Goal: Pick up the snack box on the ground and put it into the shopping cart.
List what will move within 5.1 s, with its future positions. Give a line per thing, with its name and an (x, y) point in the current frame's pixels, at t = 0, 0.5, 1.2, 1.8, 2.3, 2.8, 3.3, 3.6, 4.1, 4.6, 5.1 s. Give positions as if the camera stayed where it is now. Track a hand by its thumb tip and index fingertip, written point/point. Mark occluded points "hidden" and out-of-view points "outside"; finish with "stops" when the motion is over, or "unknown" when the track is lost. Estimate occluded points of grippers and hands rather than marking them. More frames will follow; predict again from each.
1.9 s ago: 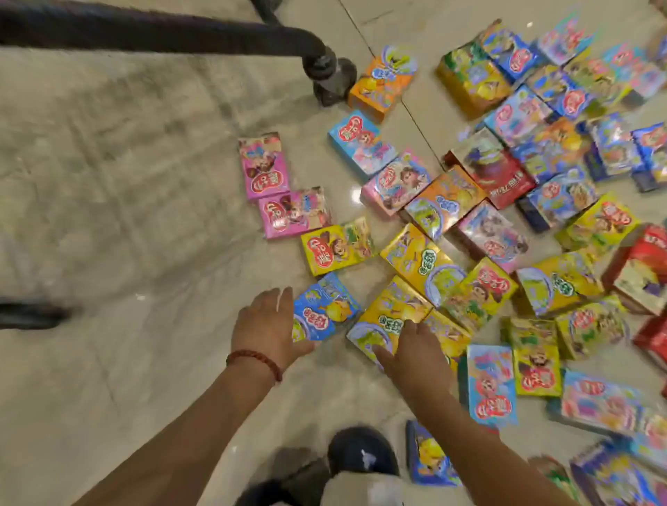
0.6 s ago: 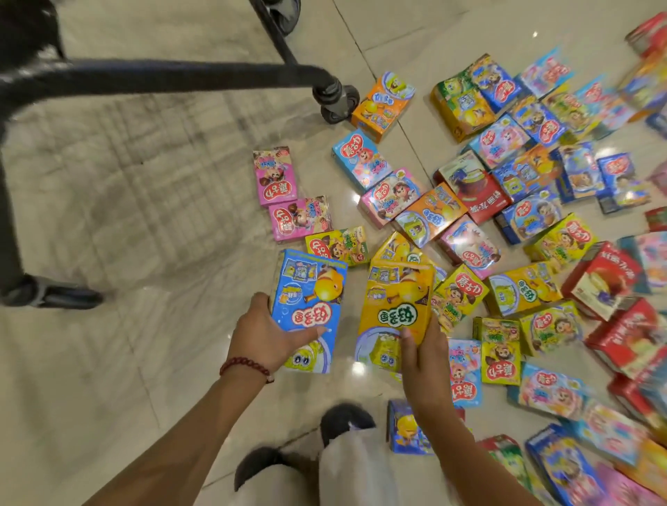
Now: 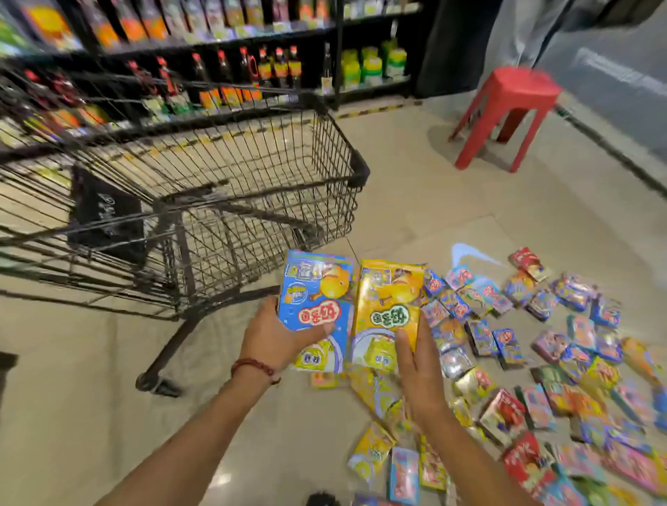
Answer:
blue fish cracker box: (317, 311) (203, 173) (119, 144) (186, 199) (197, 218) (191, 214) stops
yellow fish cracker box: (388, 315) (299, 159) (193, 99) (224, 183) (227, 201) stops
left hand: (329, 328)/(303, 310) (223, 181)/(192, 178) (127, 148)/(114, 141) (196, 189)/(191, 202) (206, 211)/(195, 223) (195, 189)/(179, 175) (232, 116)/(231, 82) (308, 129)/(307, 91) (330, 298)/(324, 283) (304, 352)/(301, 331) (305, 334)/(285, 325)
right hand: (397, 331)/(411, 303) (314, 169)/(329, 148) (198, 94)/(218, 99) (224, 176)/(242, 184) (232, 202)/(242, 203) (238, 176)/(251, 173) (280, 129)/(294, 115) (349, 179)/(367, 164) (368, 321)/(386, 310) (321, 379)/(341, 375) (310, 361)/(327, 341)

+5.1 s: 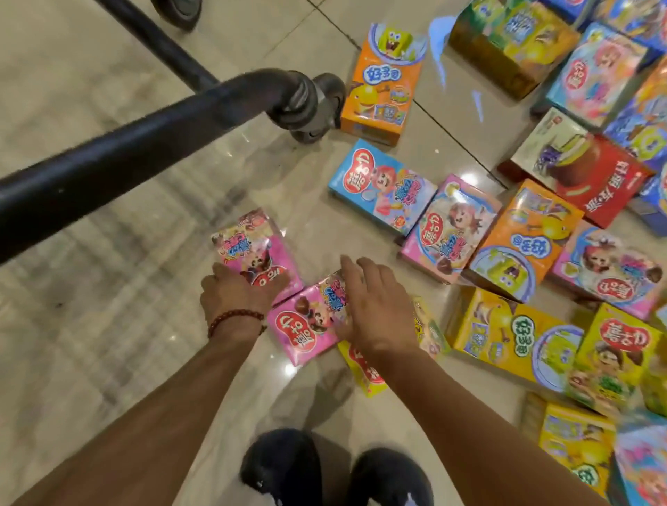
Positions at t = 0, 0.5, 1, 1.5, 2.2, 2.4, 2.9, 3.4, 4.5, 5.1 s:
pink chocolate biscuit box: (256, 256) (261, 257) (264, 322) hidden hidden hidden hidden hidden hidden hidden
pink chocolate biscuit box: (311, 318) (319, 327) (473, 332) hidden hidden hidden hidden hidden hidden hidden
left hand: (289, 276)/(230, 275) (290, 268)/(240, 270) (319, 357)/(243, 314) unknown
right hand: (332, 339)/(350, 268) (340, 331)/(342, 279) (481, 354)/(513, 338) unknown

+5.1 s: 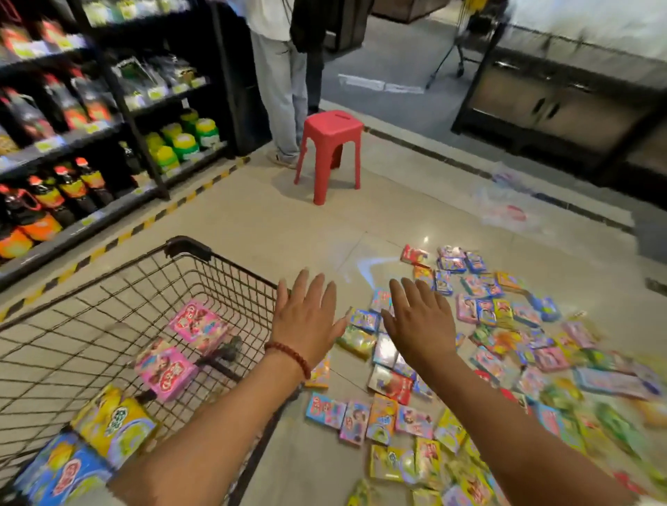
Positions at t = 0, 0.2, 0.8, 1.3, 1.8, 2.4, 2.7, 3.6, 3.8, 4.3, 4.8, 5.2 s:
yellow-green chocolate biscuit box: (363, 495) (363, 495) (363, 495) (363, 495) outside (404, 467) (428, 408) (89, 369) (48, 437) outside outside outside
yellow fish cracker box: outside outside outside outside outside (453, 469) (484, 408) (197, 304) (139, 355) (163, 437) (184, 463) (178, 466)
left hand: (348, 309)/(332, 270) (409, 361)/(385, 338) (394, 483)/(377, 452) outside/(353, 486) outside/(361, 505) (414, 477)/(395, 454) (447, 419)/(415, 394) (131, 359)/(106, 349) (94, 431)/(71, 419) (127, 494)/(106, 504) outside outside
right hand: (386, 314)/(398, 293) (457, 359)/(465, 342) (449, 496)/(463, 491) outside outside (451, 467)/(460, 462) (485, 409)/(492, 400) (200, 306)/(210, 290) (148, 360)/(152, 337) (161, 445)/(181, 418) (185, 465)/(200, 442) (177, 461)/(195, 435)

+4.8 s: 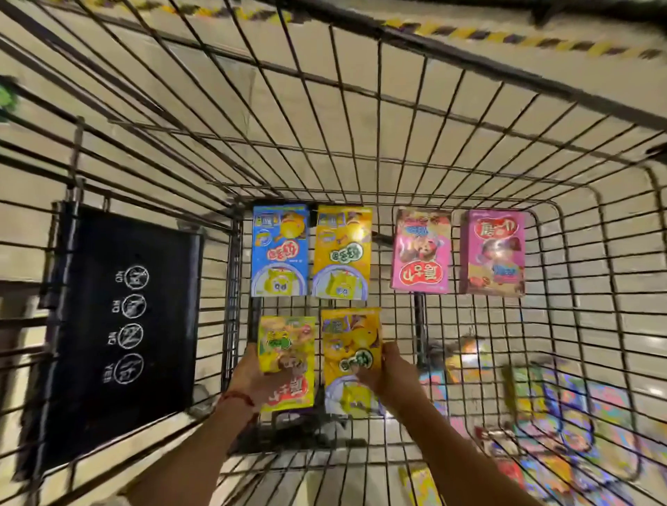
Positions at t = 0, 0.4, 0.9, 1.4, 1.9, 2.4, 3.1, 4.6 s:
light blue biscuit box: (434, 400) (434, 400) (434, 400) (434, 400) (434, 400) (434, 400) (434, 400) outside
pale pink biscuit box with blue ring: (441, 434) (441, 434) (441, 434) (441, 434) (441, 434) (441, 434) (441, 434) outside
left hand: (297, 376)/(279, 356) (296, 365)/(267, 355) (439, 293)/(423, 197) unknown
right hand: (352, 367)/(373, 355) (352, 358)/(378, 349) (572, 367)/(598, 324) outside outside outside (441, 442)/(450, 419) outside

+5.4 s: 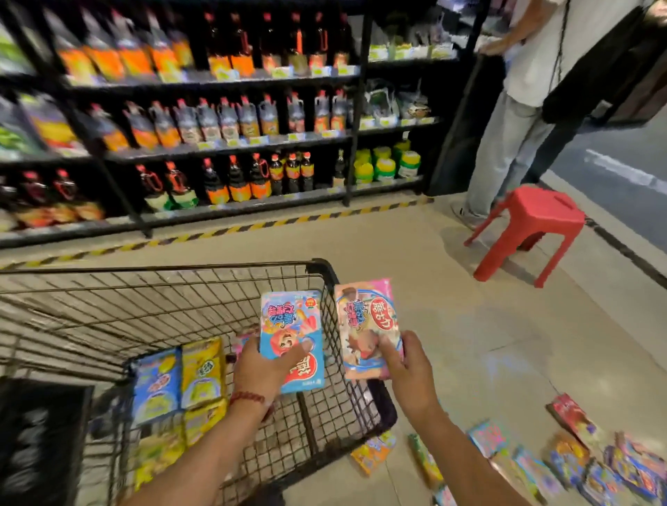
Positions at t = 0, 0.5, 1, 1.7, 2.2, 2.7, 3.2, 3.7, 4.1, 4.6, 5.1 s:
light blue biscuit box: (292, 340) (251, 390) (273, 419) (269, 414) (267, 421) stops
pale pink biscuit box with blue ring: (368, 329) (301, 375) (314, 401) (310, 392) stops
orange fish cracker box: (373, 452) (373, 452) (373, 452) (373, 452) (373, 452) (373, 452) (373, 452) (373, 452) (371, 443) (386, 461) (466, 469)
left hand: (308, 347)/(295, 341) (266, 389)/(248, 389) (288, 411)/(269, 416) (276, 393)/(248, 397) (359, 295)/(351, 259) (499, 411)/(500, 370) (447, 471)/(437, 438) (389, 471)/(379, 436) (382, 456)/(364, 431) (394, 466)/(378, 447) (479, 470)/(453, 454)
right hand: (380, 339)/(384, 345) (303, 369)/(317, 387) (314, 403)/(328, 412) (321, 383)/(328, 379) (394, 323)/(399, 302) (567, 495)/(590, 466) outside outside outside outside outside

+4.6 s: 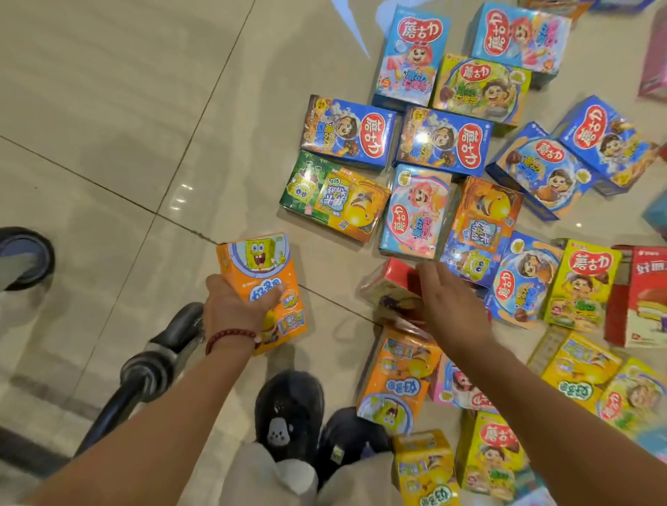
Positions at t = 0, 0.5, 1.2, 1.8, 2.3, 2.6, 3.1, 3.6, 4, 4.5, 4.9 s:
orange fish cracker box: (263, 291) (326, 243) hidden hidden hidden hidden hidden hidden hidden hidden hidden
red choco pie box: (404, 297) (644, 303) hidden hidden hidden hidden hidden hidden hidden hidden hidden
left hand: (280, 284)/(237, 282) (393, 195)/(283, 205) unknown
right hand: (424, 309)/(424, 279) outside unknown

